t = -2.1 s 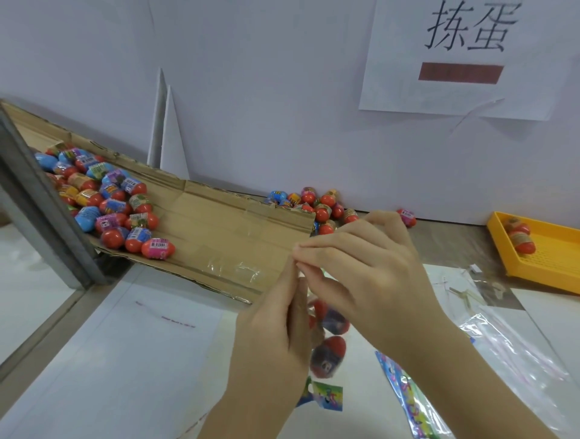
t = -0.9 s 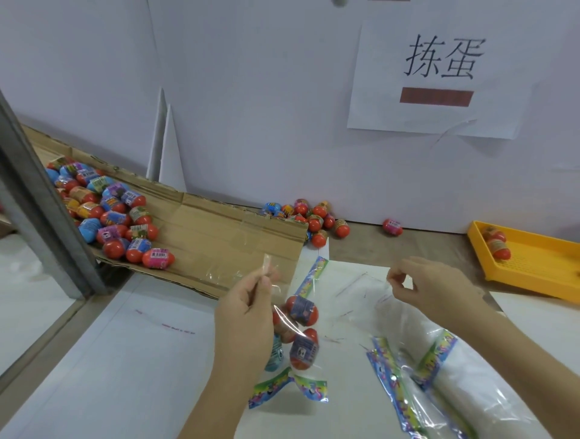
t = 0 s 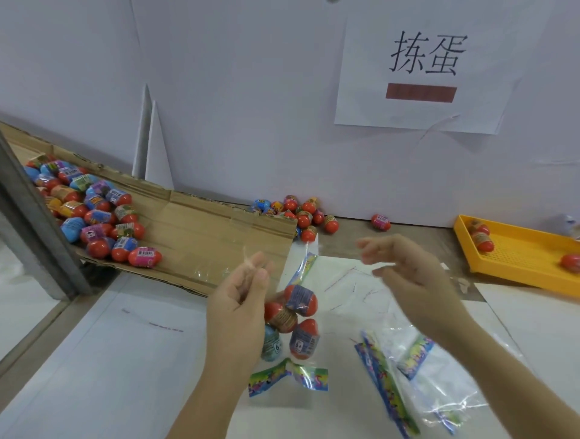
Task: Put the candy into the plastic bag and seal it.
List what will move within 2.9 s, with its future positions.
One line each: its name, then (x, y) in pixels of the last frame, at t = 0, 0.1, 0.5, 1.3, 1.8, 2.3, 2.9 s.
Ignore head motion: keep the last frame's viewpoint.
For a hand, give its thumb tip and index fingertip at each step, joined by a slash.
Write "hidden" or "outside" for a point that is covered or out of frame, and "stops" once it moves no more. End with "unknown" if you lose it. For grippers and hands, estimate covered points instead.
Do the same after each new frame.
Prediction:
clear bag of four candy eggs with bent header: (288, 326) (293, 321) (306, 309) (302, 301) (306, 308) (314, 317) (326, 324)
left hand: (263, 271)/(267, 251) (271, 270)/(272, 252) (290, 281)/(298, 268) (272, 265)/(277, 258) (278, 275)/(282, 249) (282, 282)/(280, 276) (290, 298)/(268, 297)
right hand: (375, 268)/(359, 252) (311, 288)/(323, 251) (313, 271)/(301, 267) (331, 265)/(326, 264) (337, 267)/(325, 252) (353, 262)/(344, 254) (356, 273)/(358, 282)

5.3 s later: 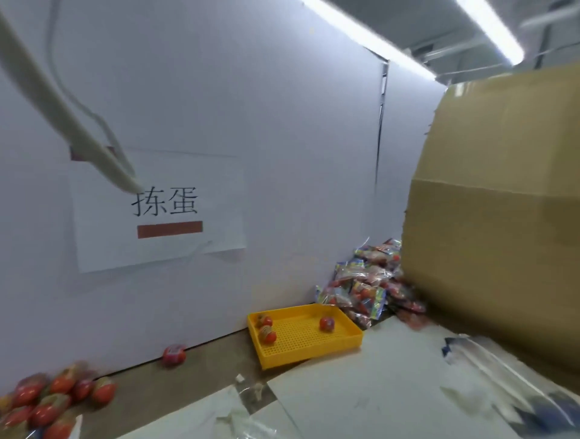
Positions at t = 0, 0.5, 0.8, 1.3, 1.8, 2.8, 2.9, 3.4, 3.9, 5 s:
red candy egg with orange wrapper: hidden hidden hidden hidden hidden hidden hidden (58, 435) outside outside

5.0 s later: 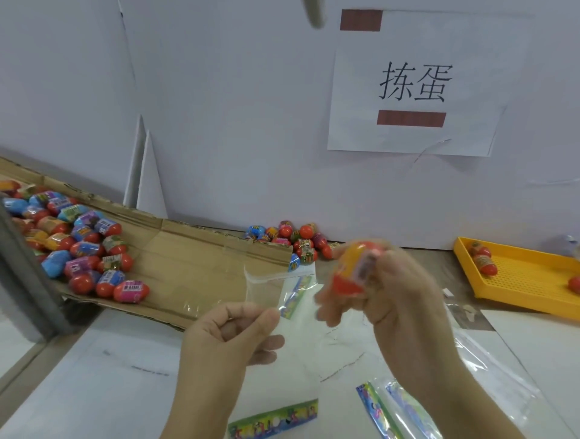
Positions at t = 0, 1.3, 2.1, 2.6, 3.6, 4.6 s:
clear plastic bag with colorful header: (276, 348) (292, 349) (287, 345) (295, 336) (258, 312) (291, 326)
red candy egg with orange wrapper: (355, 268) (301, 296) (279, 338) (284, 339) (250, 334) (271, 337)
blue candy egg: hidden hidden hidden hidden (327, 241) (288, 316)
left hand: (280, 321)/(270, 319) (322, 337)/(285, 329) (274, 309)/(278, 290) (300, 337)/(302, 315) (288, 328)/(260, 286) (318, 348)/(302, 299)
right hand: (366, 263)/(333, 265) (297, 296)/(288, 283) (284, 308)/(293, 252) (298, 306)/(296, 310) (317, 241)/(333, 233) (306, 271)/(304, 221)

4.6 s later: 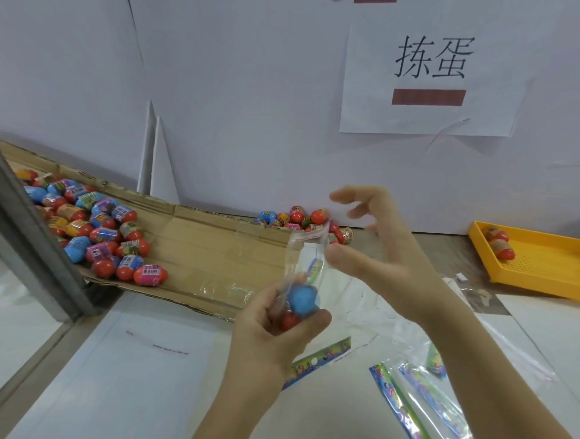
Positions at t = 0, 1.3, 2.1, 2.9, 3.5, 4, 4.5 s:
clear plastic bag with colorful header: (306, 308) (296, 310) (279, 293) (308, 305) (312, 313) (286, 299) (279, 299)
red candy egg with orange wrapper: (286, 319) (290, 335) (261, 311) (289, 322) (284, 328) (280, 333) hidden
blue candy egg: (303, 299) (314, 311) (294, 306) (321, 326) (326, 324) (301, 312) (297, 312)
red candy egg with green wrapper: hidden hidden (335, 219) (304, 278) (309, 292) (264, 294) (263, 291)
left hand: (334, 329)/(316, 282) (297, 296)/(299, 278) (300, 309)/(256, 248) (337, 317)/(320, 287) (322, 310)/(322, 278) (286, 294)/(287, 269) (285, 289)/(279, 267)
right hand: (323, 253)/(320, 204) (287, 280)/(294, 222) (329, 220)/(329, 203) (298, 276)/(305, 269) (308, 289)/(310, 279) (322, 216)/(306, 214) (341, 208)/(341, 196)

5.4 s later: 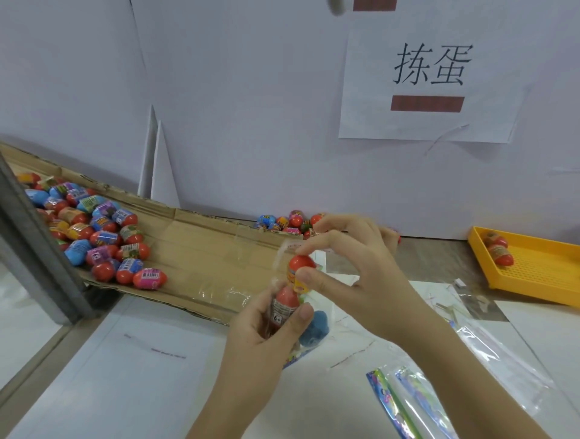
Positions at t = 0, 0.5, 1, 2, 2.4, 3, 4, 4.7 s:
clear plastic bag with colorful header: (301, 308) (295, 310) (287, 323) (310, 342) (314, 345) (294, 339) (288, 329) (306, 314)
red candy egg with orange wrapper: hidden (289, 341) (272, 351) (292, 364) (301, 371) (281, 360) (276, 347) (293, 334)
blue candy egg: (314, 328) (315, 326) (307, 342) (316, 368) (327, 371) (310, 359) (309, 337) (325, 330)
red candy egg with green wrapper: (285, 306) (275, 299) (269, 308) (298, 316) (311, 320) (288, 314) (271, 306) (292, 291)
red candy egg with yellow-orange wrapper: (301, 272) (306, 297) (292, 314) (323, 338) (329, 336) (307, 326) (298, 306) (321, 296)
thin adhesive backing strip: hidden (282, 237) (277, 246) (312, 270) (320, 268) (357, 262) hidden hidden
left hand: (315, 313)/(311, 279) (299, 312)/(301, 273) (269, 292)/(280, 271) (319, 312)/(314, 270) (314, 314)/(316, 267) (281, 299)/(278, 260) (269, 291)/(271, 265) (276, 297)/(288, 272)
right hand: (293, 271)/(294, 258) (308, 273)/(320, 199) (282, 287)/(289, 274) (329, 252)/(324, 263) (336, 253)/(333, 262) (378, 250)/(379, 255) (360, 239)/(352, 226) (324, 279)/(313, 278)

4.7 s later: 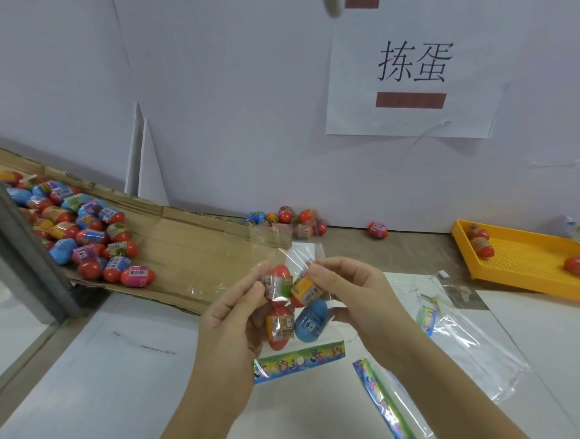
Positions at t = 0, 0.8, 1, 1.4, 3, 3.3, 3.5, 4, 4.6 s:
clear plastic bag with colorful header: (292, 306) (289, 316) (295, 318) (304, 328) hidden hidden outside hidden hidden
red candy egg with orange wrapper: (279, 326) (271, 335) (278, 337) (287, 339) hidden hidden hidden hidden hidden
red candy egg with green wrapper: (278, 284) (264, 293) (269, 296) (277, 297) hidden hidden hidden hidden hidden
red candy egg with yellow-orange wrapper: (306, 289) (293, 296) (297, 297) (305, 298) hidden hidden hidden hidden hidden
left hand: (263, 290)/(274, 266) (244, 278)/(261, 270) (249, 283)/(258, 261) (259, 289)/(268, 287) unknown
right hand: (309, 271)/(299, 271) (311, 279)/(310, 272) (315, 277)/(314, 270) (327, 283)/(330, 276) unknown

